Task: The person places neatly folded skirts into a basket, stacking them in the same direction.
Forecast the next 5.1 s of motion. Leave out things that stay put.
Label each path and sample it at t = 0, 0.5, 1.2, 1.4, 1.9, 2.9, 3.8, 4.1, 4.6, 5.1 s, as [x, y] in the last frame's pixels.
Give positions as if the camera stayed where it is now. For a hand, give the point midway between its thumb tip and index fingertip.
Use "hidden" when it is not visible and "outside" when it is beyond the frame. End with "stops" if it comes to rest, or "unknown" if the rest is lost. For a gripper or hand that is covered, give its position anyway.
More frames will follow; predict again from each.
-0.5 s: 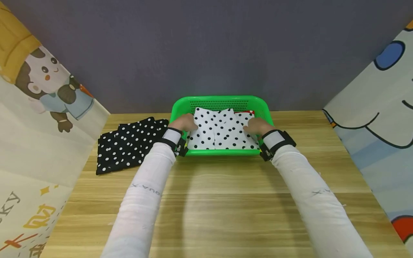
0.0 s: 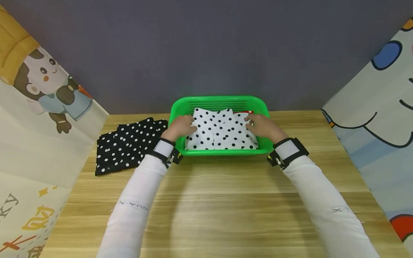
black skirt with white polka dots: [132, 146] [132, 146] [132, 146] [132, 146] [132, 146] [132, 145] [131, 152] [130, 157] [131, 164] [135, 173]
left hand: [196, 123] [196, 133] [194, 157] [190, 161] [172, 159] [150, 145] [150, 157] [149, 160] [151, 170] [154, 180]
right hand: [248, 123] [252, 132] [252, 155] [254, 160] [256, 167] [253, 173] [250, 175] [251, 174] [247, 176] [243, 178]

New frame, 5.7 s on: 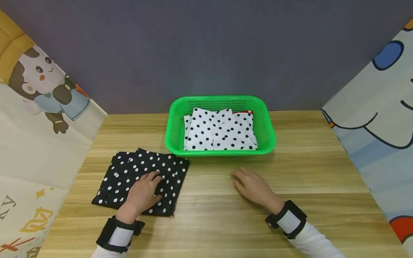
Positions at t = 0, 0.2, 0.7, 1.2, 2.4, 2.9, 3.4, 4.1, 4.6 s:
black skirt with white polka dots: [141, 182] [147, 184] [163, 186] [176, 188] [194, 191] [204, 192] [213, 192] [222, 191] [222, 191]
left hand: [162, 189] [168, 192] [182, 193] [194, 196] [191, 198] [181, 198] [191, 199] [200, 199] [200, 195]
right hand: [234, 180] [230, 182] [219, 188] [212, 194] [227, 193] [237, 191] [247, 190] [255, 189] [255, 184]

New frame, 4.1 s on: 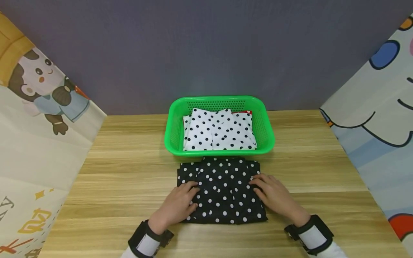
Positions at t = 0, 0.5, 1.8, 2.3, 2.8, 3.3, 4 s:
left hand: [200, 199] [200, 195] [189, 183] [190, 183] [192, 186] [191, 189] [192, 193]
right hand: [255, 188] [255, 183] [260, 179] [259, 179] [258, 183] [259, 182] [265, 185]

